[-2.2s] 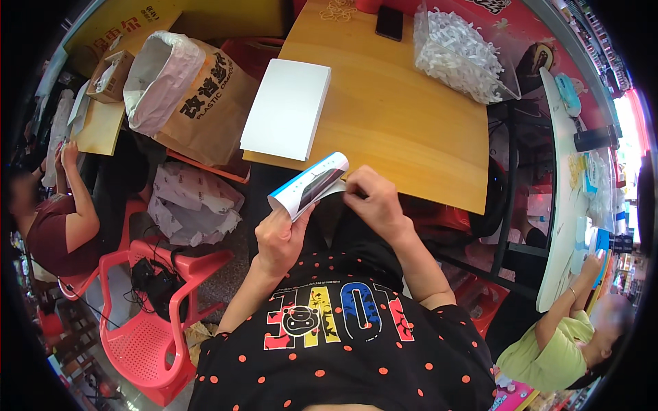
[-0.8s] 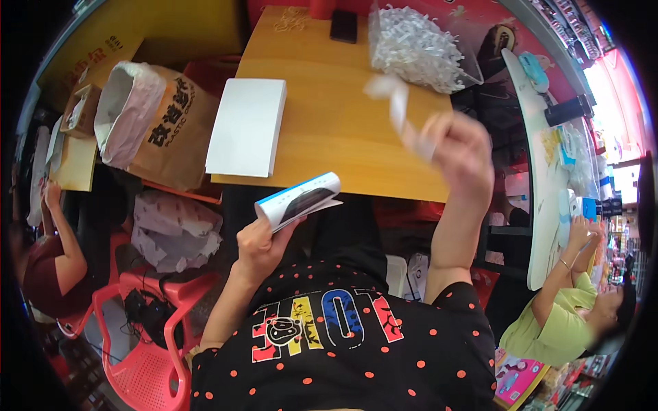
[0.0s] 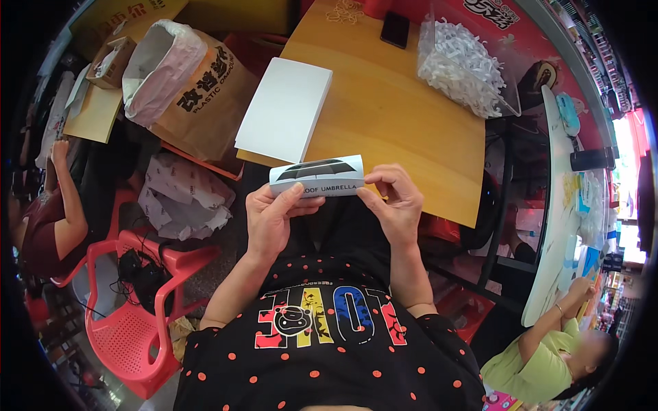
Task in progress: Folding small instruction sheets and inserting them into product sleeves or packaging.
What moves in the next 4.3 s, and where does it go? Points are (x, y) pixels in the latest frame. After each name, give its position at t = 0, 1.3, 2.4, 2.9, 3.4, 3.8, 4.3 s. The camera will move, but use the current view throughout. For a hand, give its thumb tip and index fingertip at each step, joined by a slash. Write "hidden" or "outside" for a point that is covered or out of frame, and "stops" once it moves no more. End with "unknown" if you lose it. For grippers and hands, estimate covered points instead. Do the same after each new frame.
printed umbrella paper sleeve: (318, 177) (324, 181) (146, 77) hidden hidden hidden hidden
printed umbrella paper sleeve: (285, 108) (285, 108) (285, 108) (283, 106) (288, 201) (302, 205) (303, 190)
left hand: (296, 185)/(308, 181) (299, 179)/(315, 180) (145, 90)/(128, 85) (233, 187)/(247, 188) (265, 204)/(274, 181) (285, 227)/(290, 224) (274, 208)/(288, 201)
right hand: (364, 188)/(370, 180) (358, 177)/(349, 180) (308, 172)/(312, 150) (306, 158)/(300, 145) (337, 220)/(336, 216) (334, 191)/(328, 188) (338, 188)/(338, 185)

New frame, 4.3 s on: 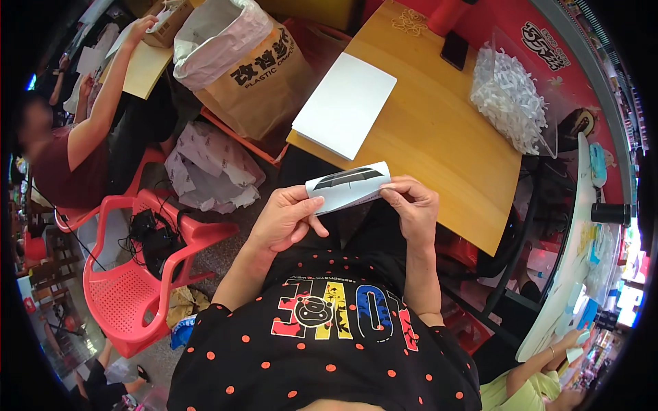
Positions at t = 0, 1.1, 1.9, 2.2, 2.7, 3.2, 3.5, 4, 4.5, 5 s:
printed umbrella paper sleeve: (349, 187) (349, 197) (343, 194) (342, 194) (337, 192) (341, 192) (339, 192) (331, 186) (335, 182) (347, 180)
left hand: (318, 199)/(331, 195) (323, 207)/(337, 207) (321, 202)/(331, 197) (316, 199)/(328, 196) (312, 194)/(325, 194) (316, 190)/(330, 190) (322, 197)/(333, 192) (319, 198)/(324, 192) (326, 200)/(325, 186) (339, 200)/(341, 187)
right hand: (383, 192)/(384, 189) (381, 184)/(383, 186) (376, 192)/(380, 189) (374, 195)/(376, 191) (369, 197)/(367, 191) (369, 196)/(365, 190) (367, 195)/(363, 189) (366, 196)/(369, 185) (372, 202)/(377, 198) (381, 202)/(387, 197)

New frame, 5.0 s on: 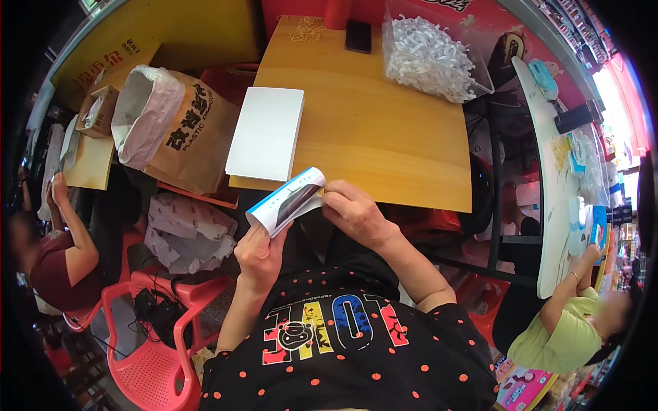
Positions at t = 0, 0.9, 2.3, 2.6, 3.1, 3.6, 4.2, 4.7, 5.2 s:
printed umbrella paper sleeve: (287, 201) (292, 210) (316, 201) (323, 197) (309, 189) (310, 191) (317, 191) (312, 198) (123, 152)
white adhesive backing strip: hidden hidden (330, 247) (466, 79) hidden hidden hidden hidden hidden
left hand: (286, 222)/(282, 209) (283, 235)/(282, 224) (304, 227)/(307, 213) (310, 212)/(310, 202) (290, 193)/(297, 189) (295, 199)/(300, 194) (315, 201)/(311, 193) (279, 202)/(293, 205) (114, 179)/(121, 187)
right hand: (326, 208)/(328, 202) (330, 205)/(331, 203) (355, 261)/(360, 257) (482, 81)/(477, 80) (383, 164)/(386, 162) (351, 186)/(353, 184) (331, 194)/(332, 185) (343, 201)/(345, 209) (336, 178)/(325, 181)

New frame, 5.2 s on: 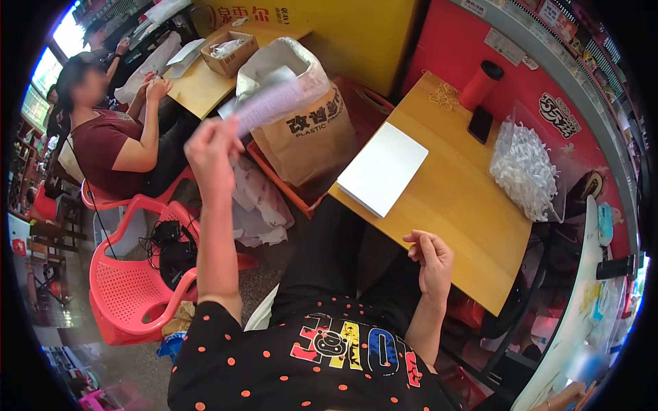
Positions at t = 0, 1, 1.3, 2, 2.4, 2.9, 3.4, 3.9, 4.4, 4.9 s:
printed umbrella paper sleeve: (383, 167) (373, 181) (354, 247) (386, 241) (376, 248) (373, 242) stops
left hand: (239, 120)/(240, 132) (316, 197)/(345, 218) (344, 230)/(354, 213) (335, 241)/(347, 230) (355, 258)/(364, 255) (358, 253)/(365, 245) (356, 249)/(364, 244) stops
right hand: (423, 236)/(412, 233) (392, 227)/(391, 219) (393, 288)/(394, 281) (414, 249)/(414, 246) (405, 253)/(408, 250) (400, 248)/(403, 243) (400, 247)/(404, 245) (398, 247)/(402, 245) (398, 248)/(397, 244) (397, 247)/(397, 242)

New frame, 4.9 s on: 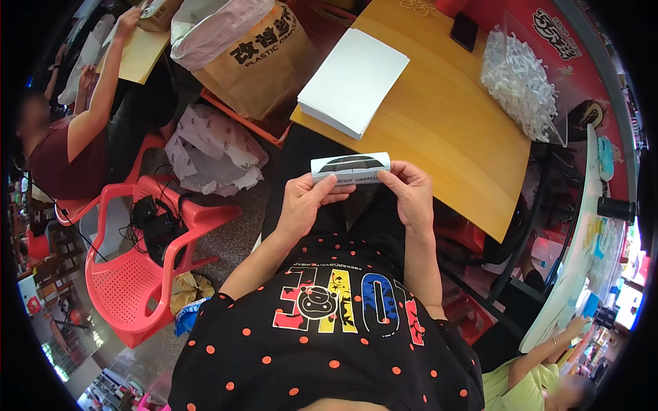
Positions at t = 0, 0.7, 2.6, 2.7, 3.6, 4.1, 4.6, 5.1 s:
left hand: (331, 177)/(343, 172) (347, 190)/(351, 176) (342, 200)/(345, 186) (341, 200)/(344, 186) (340, 194)/(341, 181) (345, 186)/(349, 170) (344, 191)/(346, 176) (346, 197)/(346, 187)
right hand: (383, 173)/(383, 167) (390, 189)/(395, 184) (392, 189)/(395, 190) (391, 189)/(395, 190) (393, 186)/(393, 185) (392, 181)/(396, 178) (391, 185)/(399, 181) (395, 184)/(393, 180)

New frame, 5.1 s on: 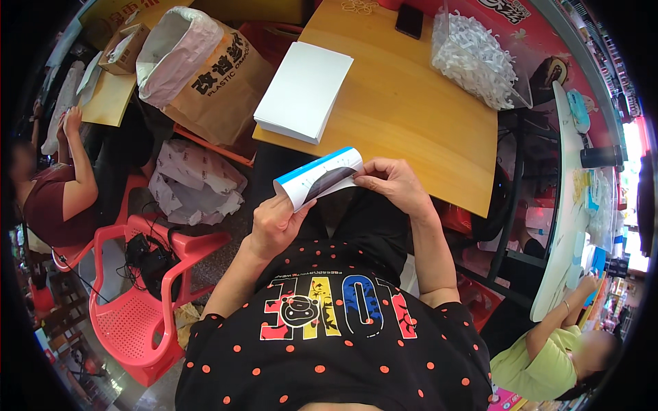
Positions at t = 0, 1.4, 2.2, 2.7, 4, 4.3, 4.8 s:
printed umbrella paper sleeve: (319, 178) (326, 179) (333, 179) (338, 179) (321, 165) (332, 166) (328, 170)
white adhesive backing strip: hidden hidden (334, 216) (503, 23) hidden hidden hidden
left hand: (312, 200)/(310, 190) (317, 202)/(318, 189) (319, 204)/(322, 192) (320, 189)/(327, 185) (302, 166)/(312, 166) (321, 174)/(324, 169) (322, 174)/(321, 171)
right hand: (358, 179)/(357, 176) (363, 183)/(367, 180) (350, 226)/(355, 228) (516, 42)/(514, 42) (352, 168)/(353, 161) (348, 170)/(350, 161) (354, 174)/(349, 171)

